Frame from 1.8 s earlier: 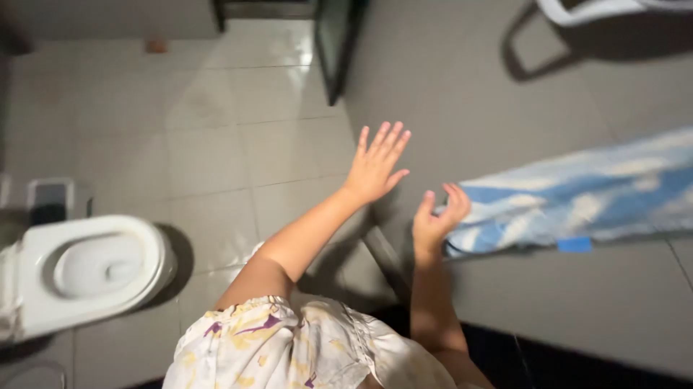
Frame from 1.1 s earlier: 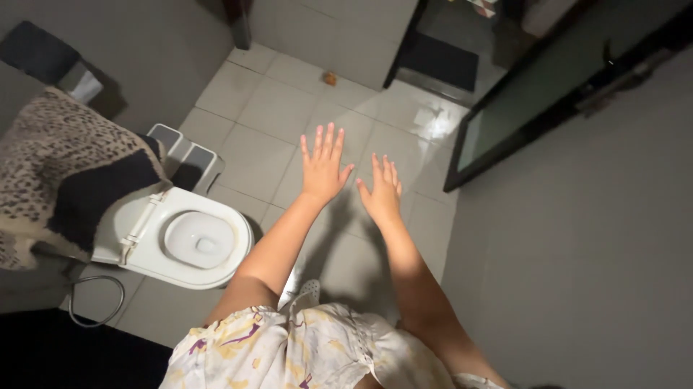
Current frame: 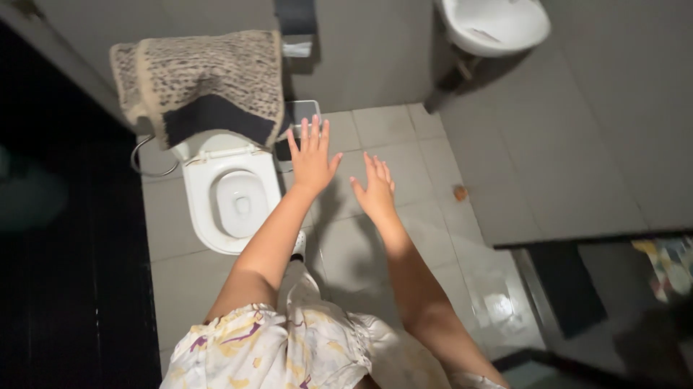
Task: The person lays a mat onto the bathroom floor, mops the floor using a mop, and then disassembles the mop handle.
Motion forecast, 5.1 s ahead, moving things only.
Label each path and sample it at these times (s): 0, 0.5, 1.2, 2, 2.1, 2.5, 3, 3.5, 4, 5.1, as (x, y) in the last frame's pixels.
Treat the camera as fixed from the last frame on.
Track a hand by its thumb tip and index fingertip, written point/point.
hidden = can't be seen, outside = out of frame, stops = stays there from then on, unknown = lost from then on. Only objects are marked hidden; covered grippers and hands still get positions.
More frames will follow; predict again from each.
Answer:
speckled beige mat with navy band: (211, 86) (222, 79) (220, 81) (243, 64) (249, 52) (298, 43) (407, 38) (495, 125) (475, 128) (486, 131)
left hand: (340, 156)/(324, 121) (207, 91)/(177, 82) (168, 107)/(148, 119) (207, 15)/(202, 19) outside/(219, 3) outside (358, 49)/(368, 27) (402, 123)/(405, 117) (417, 106)/(424, 107) (428, 132)/(430, 133)
right hand: (352, 181)/(366, 154) (278, 118)/(280, 93) (266, 114)/(263, 95) (266, 111)/(272, 90) (267, 102)/(278, 81) (311, 42)/(322, 12) (452, 0)/outside (566, 91)/(561, 75) (546, 145)/(542, 140) (520, 133)/(512, 131)

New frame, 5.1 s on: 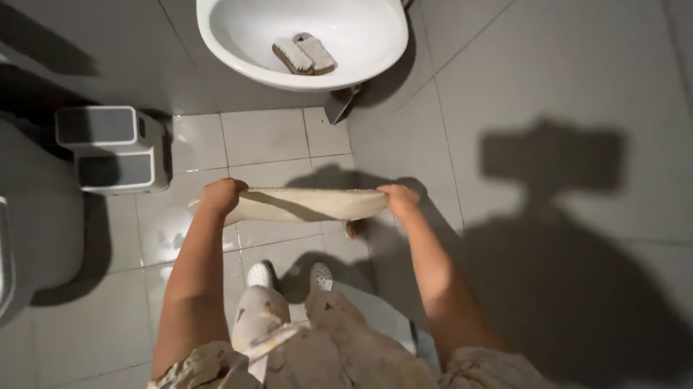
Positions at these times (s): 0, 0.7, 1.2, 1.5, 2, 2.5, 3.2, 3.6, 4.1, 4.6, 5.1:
speckled beige mat with navy band: (306, 204) (304, 162) (302, 189) (299, 193) (299, 195) (225, 211) (225, 211) (225, 211) hidden hidden hidden
left hand: (236, 191)/(247, 189) (254, 175)/(261, 168) (270, 221)/(269, 214) (267, 227)/(267, 217) (263, 222)/(260, 207) (177, 202)/(144, 186) (27, 229)/outside (12, 197)/outside outside outside outside
right hand: (386, 193)/(379, 187) (360, 166)/(354, 162) (347, 212)/(343, 207) (345, 218)/(340, 212) (337, 208)/(335, 200) (226, 192)/(208, 169) (74, 209)/(24, 175) (25, 164)/outside outside outside outside

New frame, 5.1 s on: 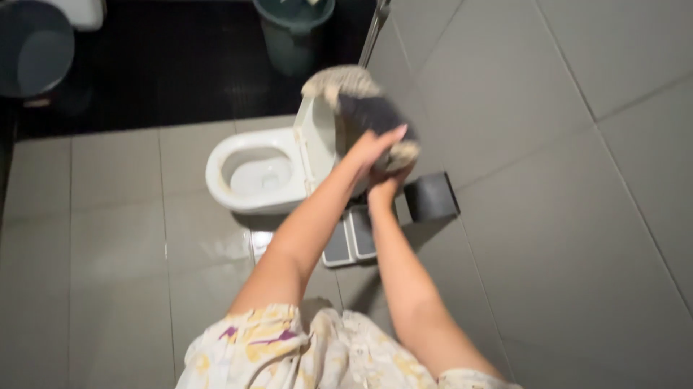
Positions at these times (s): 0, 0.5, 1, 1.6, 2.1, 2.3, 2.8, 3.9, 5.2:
speckled beige mat with navy band: (363, 108) (352, 148) (209, 257) (191, 256) (137, 199) (134, 201) (171, 228) stops
left hand: (400, 131)/(396, 141) (317, 79)/(318, 75) (102, 295)/(108, 297) (82, 277)/(92, 278) (44, 221)/(58, 224) (54, 235)/(63, 241) (152, 307)/(153, 316) (83, 233)/(46, 221) (123, 175)/(98, 147)
right hand: (384, 158)/(414, 152) (465, 134)/(474, 113) (228, 243)/(214, 239) (196, 216)/(192, 212) (152, 168)/(143, 162) (156, 179)/(140, 175) (231, 280)/(230, 280) (160, 191)/(143, 164) (190, 162)/(194, 132)

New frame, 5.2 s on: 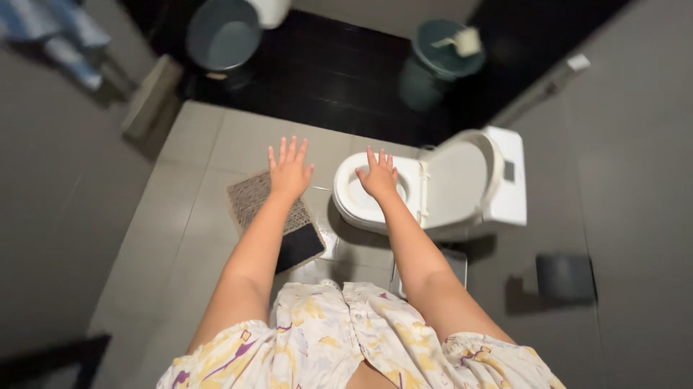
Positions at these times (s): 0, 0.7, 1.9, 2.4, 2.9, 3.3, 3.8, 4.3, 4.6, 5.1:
left hand: (311, 167)/(304, 140) (452, 331)/(478, 310) outside outside outside (415, 378)/(415, 369) (270, 314)/(266, 313) (252, 354)/(253, 349) (265, 381)/(258, 382) (264, 363)/(258, 369)
right hand: (357, 171)/(369, 147) (478, 359)/(514, 368) outside outside outside outside outside outside outside outside

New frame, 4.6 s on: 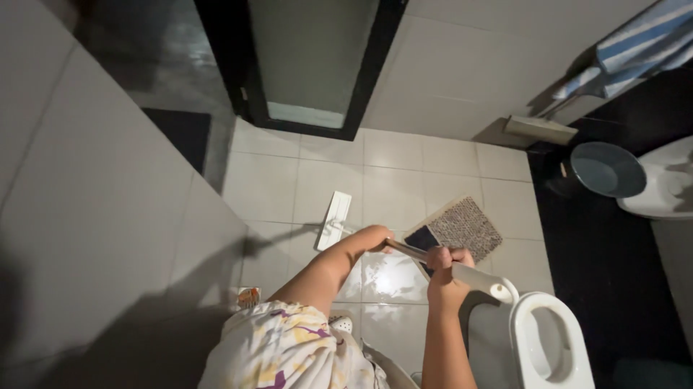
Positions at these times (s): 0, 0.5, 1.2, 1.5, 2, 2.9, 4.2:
white flat mop with metal handle: (398, 245) (417, 241) (415, 218) (357, 203) (354, 188) (464, 228) (507, 241)
left hand: (393, 252)/(390, 247) (414, 248)/(406, 245) (402, 229)/(399, 227) (342, 211)/(341, 208) (344, 197)/(337, 198) (458, 237)/(452, 236) (471, 236)/(460, 241)
right hand: (446, 251)/(445, 261) (499, 247)/(499, 256) (512, 229)/(508, 236) (411, 220)/(416, 228) (389, 214)/(398, 222) (541, 244)/(546, 263) (553, 265)/(569, 278)

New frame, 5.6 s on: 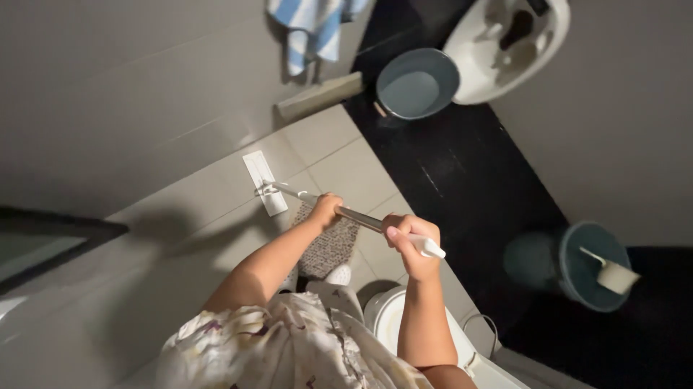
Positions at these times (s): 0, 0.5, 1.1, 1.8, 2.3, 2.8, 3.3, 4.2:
white flat mop with metal handle: (341, 211) (420, 196) (515, 285) (475, 277) (508, 326) (543, 348) (504, 292) (483, 216)
left hand: (350, 208)/(339, 210) (406, 203)/(406, 201) (488, 303)/(489, 298) (454, 297)/(444, 289) (481, 343)/(469, 330) (516, 366)/(512, 361) (471, 303)/(474, 304) (470, 232)/(477, 238)
right hand: (389, 230)/(404, 246) (497, 216)/(497, 230) (599, 320)/(592, 338) (548, 318)/(536, 336) (567, 353)/(566, 381) (617, 387)/outside (589, 374)/(572, 375) (471, 269)/(480, 264)

